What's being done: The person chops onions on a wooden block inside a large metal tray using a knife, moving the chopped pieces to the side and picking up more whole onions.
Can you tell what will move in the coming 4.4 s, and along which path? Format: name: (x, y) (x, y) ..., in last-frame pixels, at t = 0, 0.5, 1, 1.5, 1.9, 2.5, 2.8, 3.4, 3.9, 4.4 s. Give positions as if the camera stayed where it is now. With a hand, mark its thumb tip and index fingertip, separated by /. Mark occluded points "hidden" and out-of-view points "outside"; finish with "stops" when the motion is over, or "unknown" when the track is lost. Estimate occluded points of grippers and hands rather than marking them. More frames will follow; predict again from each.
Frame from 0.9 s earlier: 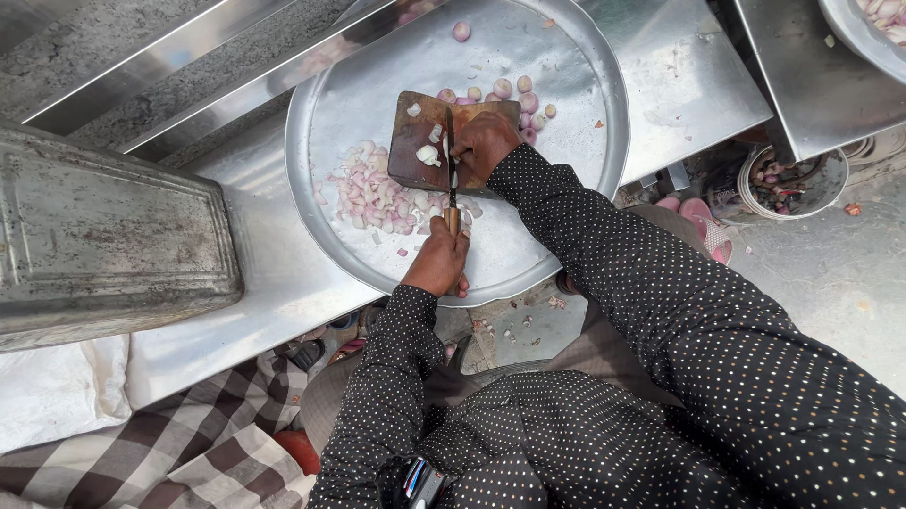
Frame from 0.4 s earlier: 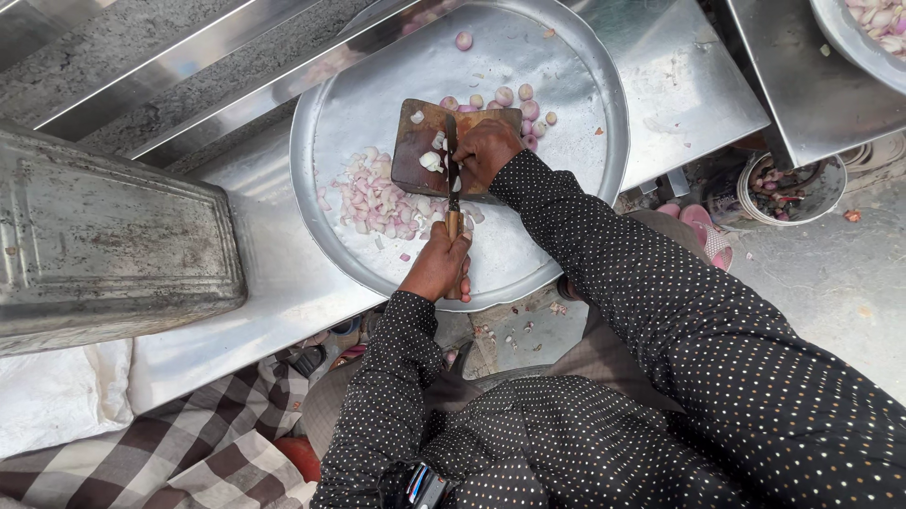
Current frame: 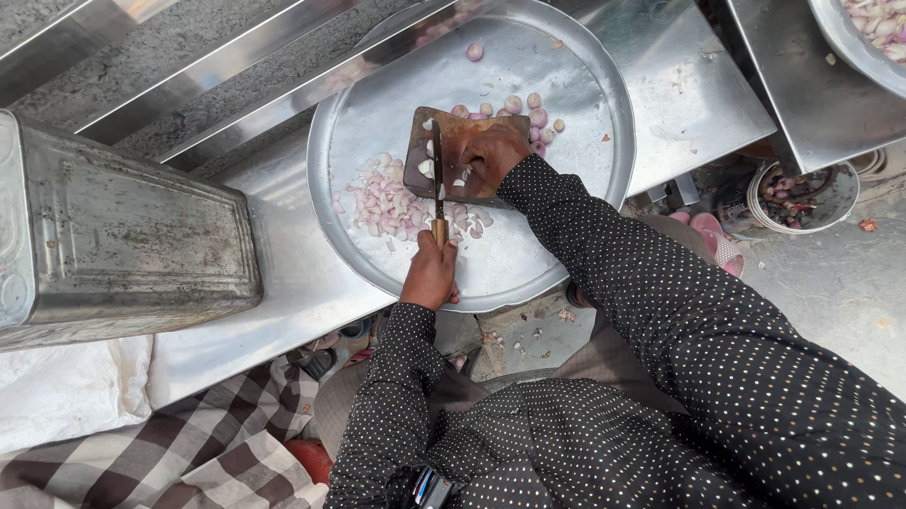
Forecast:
knife with wooden handle: (439, 192) (427, 236) (459, 234) (441, 235) (448, 202) (467, 182) stops
small peeled onion: hidden hidden (557, 125) (500, 135) (471, 165) (472, 165) (475, 166) (465, 173) (457, 173) (456, 173)
left hand: (454, 241)/(441, 247) (445, 282)/(430, 288) (467, 280)/(452, 286) (457, 280)/(439, 280) (462, 248)/(449, 254) (480, 231)/(463, 237) (481, 233)/(465, 240) (484, 238)/(472, 244) (471, 235)/(457, 241) (478, 232)/(464, 239)
right hand: (473, 162)/(469, 164) (464, 151)/(454, 141) (559, 139)/(548, 116) (511, 145)/(502, 131) (472, 166)/(473, 163) (476, 165)/(471, 163) (480, 167)/(475, 165) (480, 163)/(476, 162) (479, 163)/(474, 163) (490, 141)/(484, 131)

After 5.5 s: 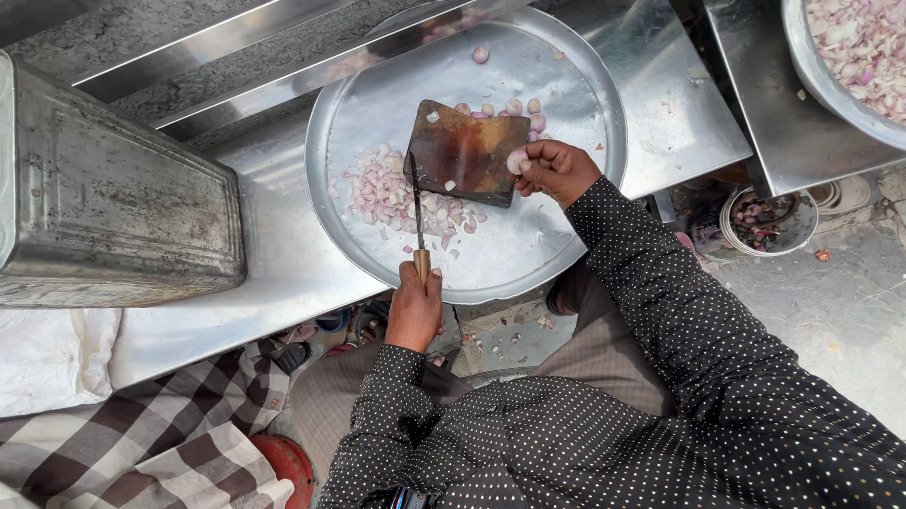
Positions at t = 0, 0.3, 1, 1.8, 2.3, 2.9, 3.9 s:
knife with wooden handle: (419, 226) (438, 203) (457, 185) (467, 180) (466, 179) (469, 182) (470, 186)
small peeled onion: (518, 161) (485, 165) (479, 165) (475, 165) stops
left hand: (437, 271)/(423, 277) (452, 254)/(435, 257) (467, 232)/(454, 235) (476, 228)/(457, 226) (473, 231)/(457, 229) (477, 232)/(462, 233) (477, 236)/(464, 240)
right hand: (522, 163)/(513, 157) (486, 167)/(492, 155) (478, 166)/(481, 160) (479, 165)/(477, 160) (478, 162)/(476, 157) stops

